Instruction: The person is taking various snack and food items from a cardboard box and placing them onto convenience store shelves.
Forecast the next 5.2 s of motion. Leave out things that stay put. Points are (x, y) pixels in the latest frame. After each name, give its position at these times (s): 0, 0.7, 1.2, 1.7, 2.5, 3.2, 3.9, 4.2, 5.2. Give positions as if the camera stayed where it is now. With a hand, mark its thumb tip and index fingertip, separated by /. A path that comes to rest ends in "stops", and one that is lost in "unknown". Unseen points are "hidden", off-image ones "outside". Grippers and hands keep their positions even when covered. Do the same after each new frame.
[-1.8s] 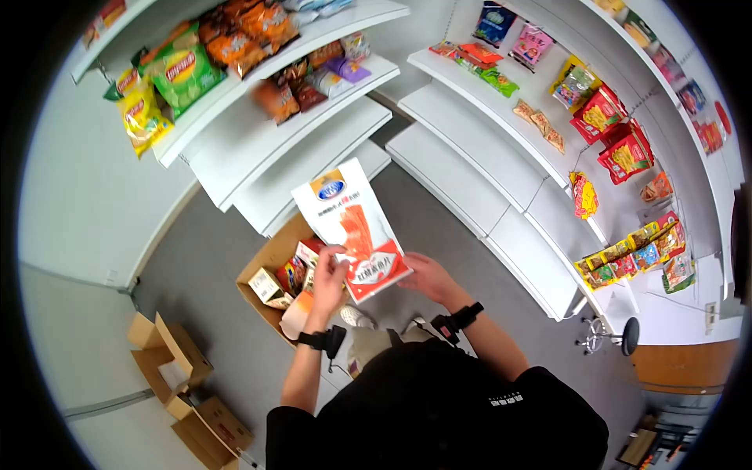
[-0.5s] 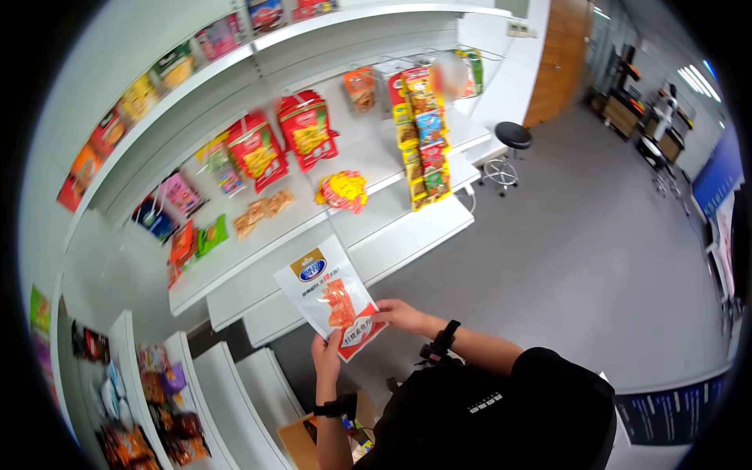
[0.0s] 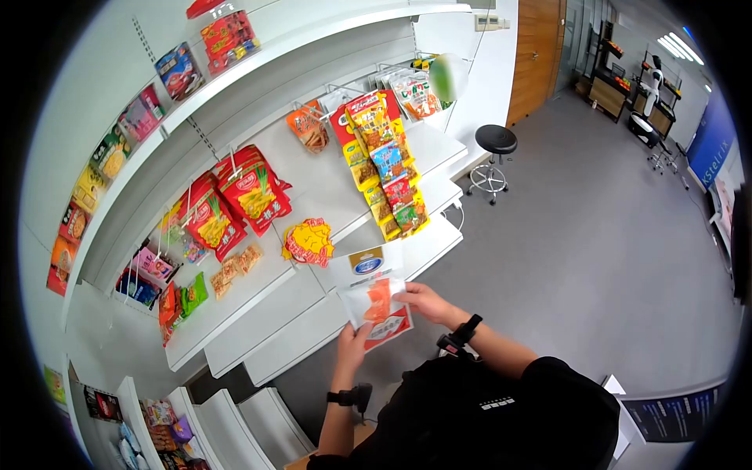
white and red fish snack pouch: (374, 297) (427, 230) (398, 235) (375, 249) (354, 212) (337, 161) (319, 158) (317, 150) (308, 136)
left hand: (368, 324)/(369, 317) (417, 240)/(419, 237) (387, 244)/(389, 241) (360, 262)/(364, 260) (326, 200)/(327, 200) (317, 133)/(316, 132) (309, 140)/(307, 139) (309, 135)/(305, 133) (302, 139)/(294, 138)
right hand: (397, 296)/(387, 292) (448, 217)/(439, 217) (417, 217)/(408, 220) (390, 228)/(384, 234) (371, 196)/(364, 201) (352, 145)/(348, 154) (331, 145)/(329, 152) (329, 143)/(335, 146) (344, 142)/(335, 156)

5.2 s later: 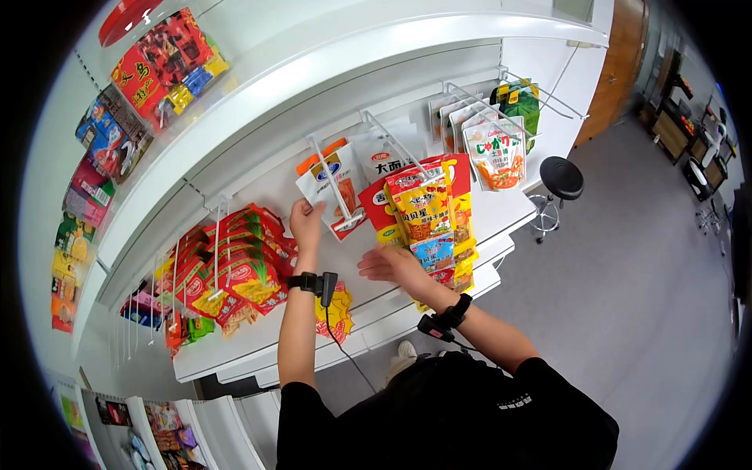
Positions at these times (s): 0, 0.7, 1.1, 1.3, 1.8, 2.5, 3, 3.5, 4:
left hand: (323, 202)/(313, 196) (343, 331)/(340, 324) (330, 456)/(331, 451) outside outside outside outside outside outside
right hand: (380, 245)/(366, 258) (421, 290)/(412, 298) (419, 344)/(414, 351) (381, 403)/(377, 410) outside outside outside outside outside

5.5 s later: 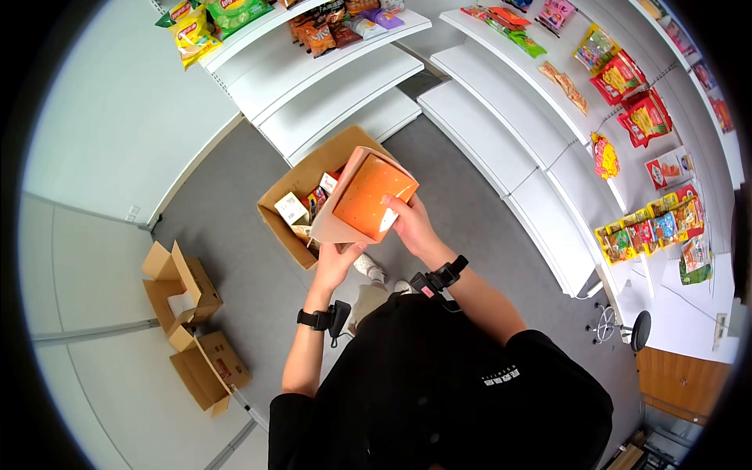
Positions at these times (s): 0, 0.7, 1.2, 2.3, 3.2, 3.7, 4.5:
open orange display carton: (365, 196) (248, 301) (198, 369) (132, 314) (185, 297) stops
left hand: (363, 245)/(347, 214) (267, 346)/(245, 328) (208, 405)/(197, 390) (126, 317)/(133, 313) (214, 307)/(224, 307) (268, 285)/(275, 288) (324, 205)/(326, 210)
right hand: (390, 196)/(388, 181) (270, 295)/(269, 293) (198, 366)/(195, 358) (142, 282)/(148, 289) (274, 344)/(268, 340) (356, 343)/(344, 339) (440, 207)/(429, 208)

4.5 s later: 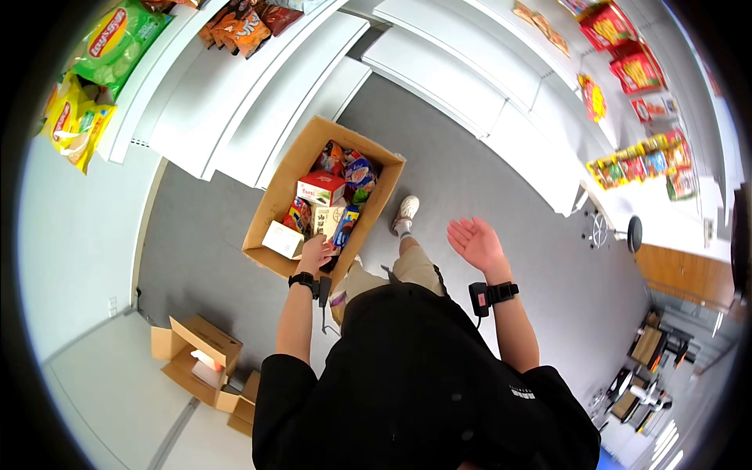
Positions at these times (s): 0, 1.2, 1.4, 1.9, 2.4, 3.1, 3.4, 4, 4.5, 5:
red-topped square box: (321, 188) (322, 183) (325, 175) (416, 154) (505, 120) (571, 143) (575, 140) (558, 120) (518, 71) (511, 43)
left hand: (325, 236)/(328, 240) (323, 184)/(309, 194) (320, 179)/(311, 182) (386, 131)/(387, 126) (484, 119)/(459, 92) (576, 143)/(552, 123) (576, 142)/(559, 117) (556, 134)/(521, 126) (510, 86)/(491, 86) (500, 55)/(488, 50)
right hand: (475, 218)/(462, 221) (468, 173)/(460, 179) (454, 159)/(446, 167) (466, 122)/(451, 125) (555, 134)/(531, 130) (607, 169)/(583, 164) (603, 176)/(584, 166) (588, 153)/(574, 148) (558, 100)/(544, 98) (552, 74)/(540, 71)

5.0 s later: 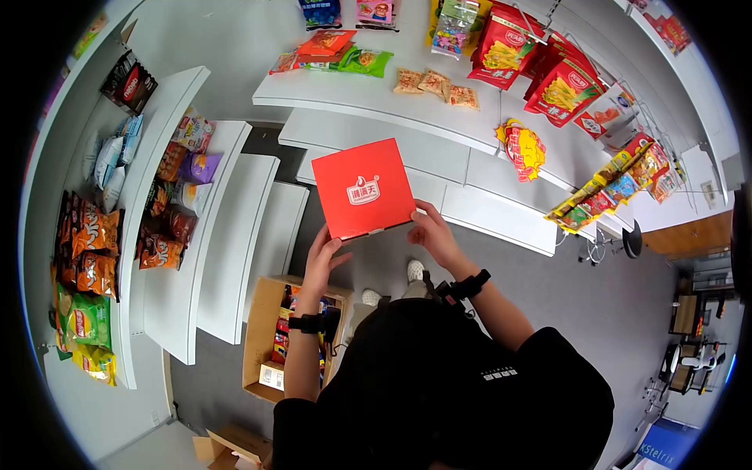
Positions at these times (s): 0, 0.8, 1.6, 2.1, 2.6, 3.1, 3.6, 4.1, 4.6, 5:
red-topped square box: (363, 189) (375, 188) (394, 266) (435, 203) (371, 201) (238, 285) (181, 327) (158, 308) (155, 298) (152, 291)
left hand: (337, 240)/(337, 222) (387, 229)/(341, 206) (399, 315)/(377, 299) (425, 255)/(405, 231) (368, 254)/(348, 237) (257, 329)/(244, 314) (201, 361)/(198, 352) (164, 333)/(168, 328) (156, 301)/(156, 301) (155, 298)/(158, 301)
right hand: (416, 214)/(410, 204) (409, 192)/(405, 170) (434, 274)/(431, 251) (470, 231)/(468, 209) (417, 218)/(415, 199) (279, 284)/(280, 262) (266, 279)/(266, 277) (240, 231)/(242, 235) (253, 203)/(255, 208) (273, 195)/(274, 200)

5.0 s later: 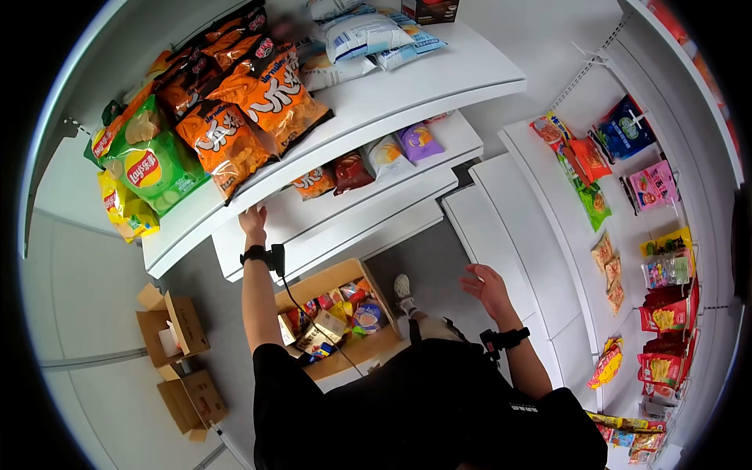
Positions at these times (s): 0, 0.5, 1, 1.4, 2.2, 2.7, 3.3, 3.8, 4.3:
blue instant noodle cup: (368, 315) (368, 315) (368, 315) (368, 315) (368, 315) (363, 319) (443, 378) (530, 459) outside
left hand: (252, 196)/(250, 197) (270, 305)/(272, 300) (318, 402)/(322, 397) (345, 386)/(350, 387) (365, 321)/(366, 325) (358, 324)/(358, 329) (422, 387)/(417, 393) outside/(519, 468) outside
right hand: (479, 268)/(471, 267) (450, 314)/(439, 311) (441, 350)/(433, 353) (437, 351)/(429, 355) (443, 382)/(436, 384) (443, 389)/(436, 390) (483, 408)/(476, 391) outside/(536, 457) outside

